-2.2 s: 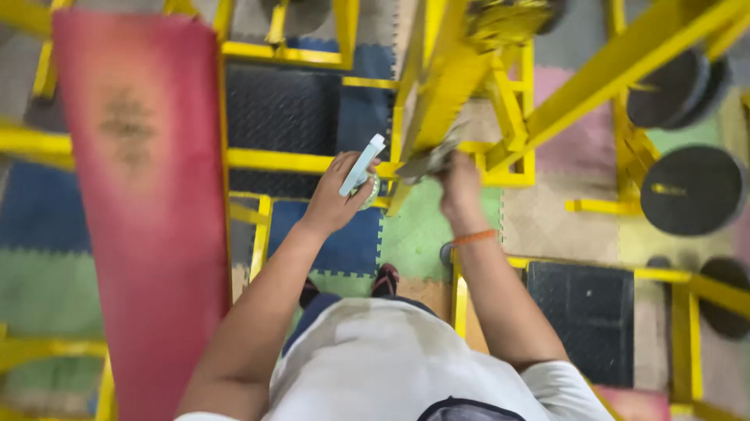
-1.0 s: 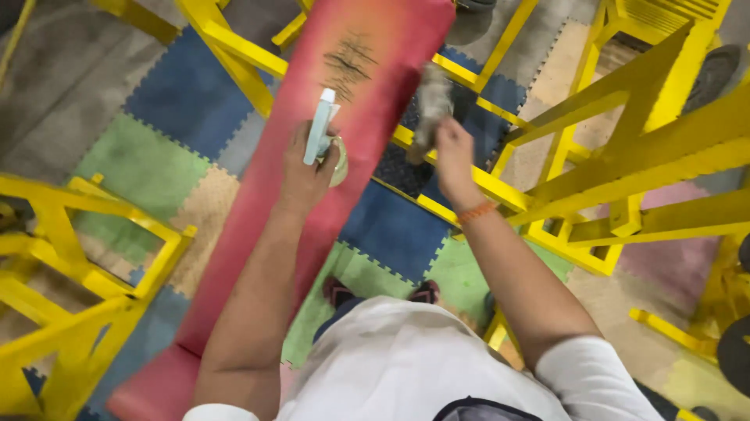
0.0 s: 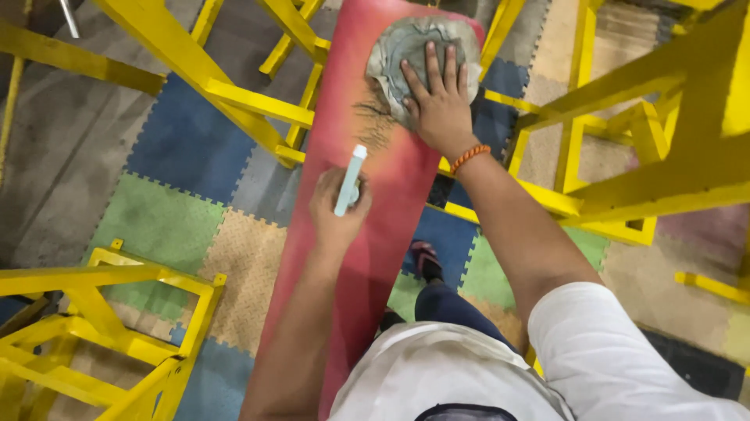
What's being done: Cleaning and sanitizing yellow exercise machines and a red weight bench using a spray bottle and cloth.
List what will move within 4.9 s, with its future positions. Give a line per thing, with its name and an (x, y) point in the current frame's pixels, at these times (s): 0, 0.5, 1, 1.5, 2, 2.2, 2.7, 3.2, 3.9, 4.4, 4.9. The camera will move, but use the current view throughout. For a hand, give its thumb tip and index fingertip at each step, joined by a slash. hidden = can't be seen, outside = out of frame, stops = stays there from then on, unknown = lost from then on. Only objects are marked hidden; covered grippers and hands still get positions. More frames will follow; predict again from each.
spray bottle with light blue trigger head: (352, 185) (347, 165) (338, 185) (304, 258) (263, 405) outside (250, 412) (240, 228) (266, 164) stops
dirty grey cleaning cloth: (422, 66) (369, 36) (360, 121) (335, 197) (315, 252) (307, 311) (329, 201) (308, 159) (306, 119) (247, 98) (248, 95)
left hand: (365, 185)/(359, 175) (360, 172)/(357, 162) (353, 185)/(332, 177) (317, 252)/(291, 240) (276, 397)/(249, 389) outside (259, 401)/(238, 394) (250, 218)/(230, 204) (274, 157)/(255, 148) stops
right hand: (406, 100)/(404, 60) (358, 67)/(342, 42) (374, 162)/(366, 147) (342, 230)/(320, 223) (327, 279)/(303, 267) (324, 334)/(302, 326) (328, 237)/(315, 208) (297, 178)/(292, 167) (295, 114)/(298, 112) (247, 124)/(233, 98) (253, 116)/(239, 95)

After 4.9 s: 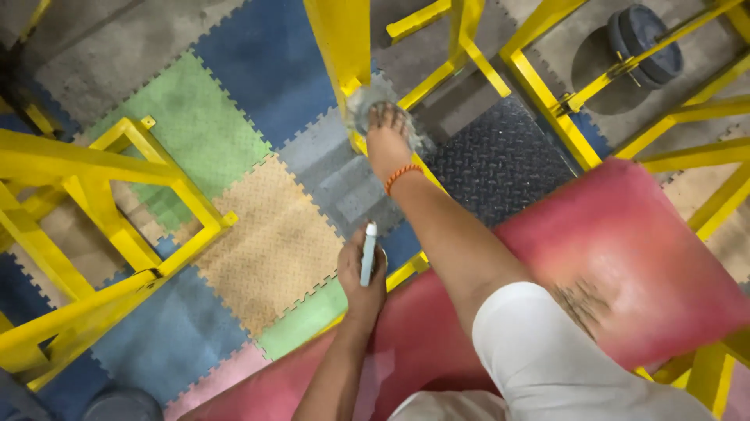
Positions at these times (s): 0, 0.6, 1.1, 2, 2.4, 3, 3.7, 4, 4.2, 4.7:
spray bottle with light blue trigger head: (370, 256) (341, 318) outside outside outside outside outside outside outside outside
dirty grey cleaning cloth: (386, 115) (388, 242) outside outside outside outside outside outside outside outside
left hand: (381, 249)/(365, 229) (362, 306)/(337, 292) outside outside outside outside outside outside outside outside
right hand: (376, 142)/(376, 108) (409, 240)/(408, 219) outside outside outside outside outside outside outside outside

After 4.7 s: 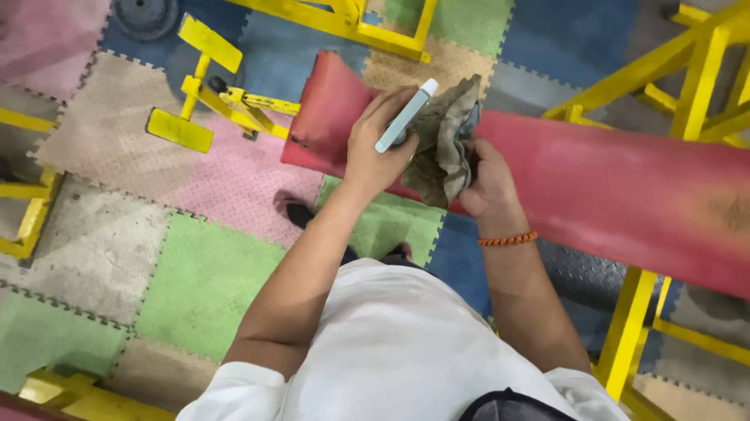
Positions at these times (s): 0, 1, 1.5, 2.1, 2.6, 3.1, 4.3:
spray bottle with light blue trigger head: (405, 119) outside outside outside outside outside outside
dirty grey cleaning cloth: (443, 143) (286, 26) outside (155, 1) (131, 3) outside outside
left hand: (413, 137)/(420, 93) outside outside outside outside outside outside
right hand: (465, 141)/(456, 138) (293, 18)/(300, 7) outside outside (135, 1)/outside outside outside

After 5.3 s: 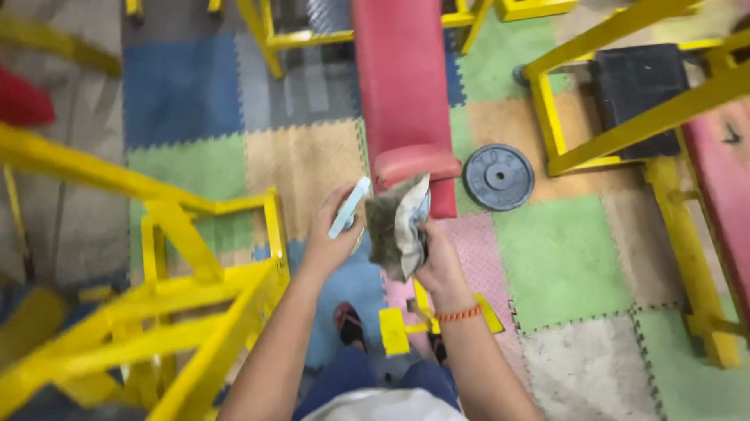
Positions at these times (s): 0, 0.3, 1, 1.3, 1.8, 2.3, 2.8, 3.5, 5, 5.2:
spray bottle with light blue trigger head: (349, 212) (352, 205) (388, 196) (387, 156) (337, 67) (293, 38) (294, 24) outside outside outside
dirty grey cleaning cloth: (398, 227) (403, 231) (431, 221) (429, 195) (379, 107) (335, 79) (337, 47) (338, 10) outside outside
left hand: (361, 221)/(359, 188) (360, 216)/(363, 182) (401, 205)/(396, 169) (396, 162)/(393, 128) (345, 76)/(347, 41) (303, 47)/(304, 10) (305, 34)/outside outside outside outside
right hand: (416, 226)/(411, 211) (422, 235)/(420, 220) (452, 222)/(447, 211) (444, 196)/(437, 191) (394, 104)/(396, 98) (348, 78)/(350, 69) (351, 44)/(351, 37) (353, 4)/(351, 3) outside outside

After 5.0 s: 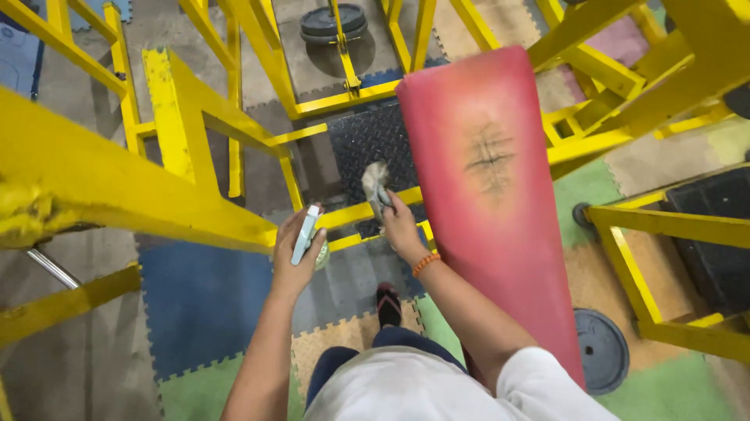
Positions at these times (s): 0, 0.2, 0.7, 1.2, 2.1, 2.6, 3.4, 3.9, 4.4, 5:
spray bottle with light blue trigger head: (308, 239) (301, 226) (287, 210) (287, 211) (288, 207) (290, 208) (284, 214) stops
dirty grey cleaning cloth: (376, 189) (360, 187) (362, 198) (417, 177) (418, 181) (409, 182) (410, 188) (387, 196) (344, 202) (396, 187)
left hand: (323, 231)/(316, 208) (317, 217)/(307, 194) (300, 203)/(296, 185) (302, 212)/(299, 189) (304, 208)/(304, 190) (306, 209)/(301, 193) (299, 217)/(293, 191) stops
right hand: (386, 209)/(385, 189) (364, 212)/(361, 194) (361, 221)/(356, 208) (408, 191)/(418, 180) (421, 186)/(433, 182) (401, 190)/(405, 182) (394, 203)/(398, 186) (377, 203)/(379, 197) (329, 225)/(328, 204) (391, 215)/(386, 187)

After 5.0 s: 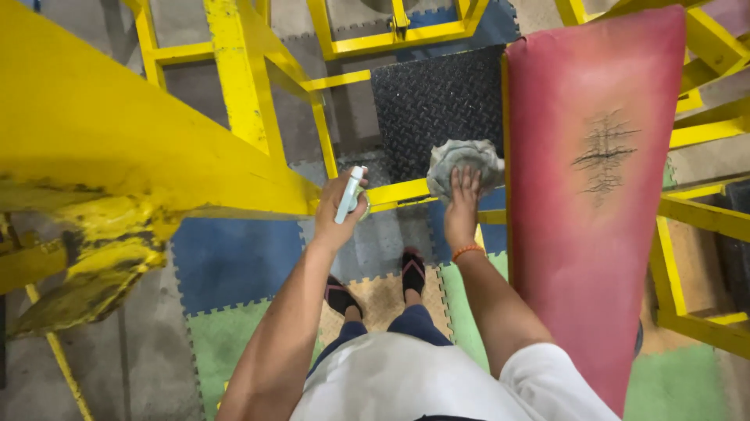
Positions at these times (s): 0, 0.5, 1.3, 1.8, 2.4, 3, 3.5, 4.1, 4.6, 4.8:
spray bottle with light blue trigger head: (352, 196) (328, 230) (236, 253) (241, 245) (240, 258) (209, 255) (189, 262) (172, 261) (143, 237) (153, 228)
dirty grey cleaning cloth: (464, 167) (375, 182) (273, 201) (295, 162) (247, 147) (242, 97) hidden hidden (281, 225) (252, 236)
left hand: (364, 198)/(362, 170) (339, 228)/(342, 213) (248, 255)/(251, 229) (255, 248)/(249, 214) (256, 257)/(230, 225) (228, 260)/(198, 223) (208, 272)/(193, 233) (185, 265)/(176, 236) (161, 246)/(145, 216) (168, 241)/(153, 208)
right hand: (452, 197)/(453, 166) (370, 220)/(361, 189) (282, 199)/(282, 168) (307, 200)/(295, 190) (284, 184)/(264, 152) (277, 163)/(253, 143) outside (304, 158)/(297, 136) (295, 215)/(296, 208) (252, 208)/(254, 199)

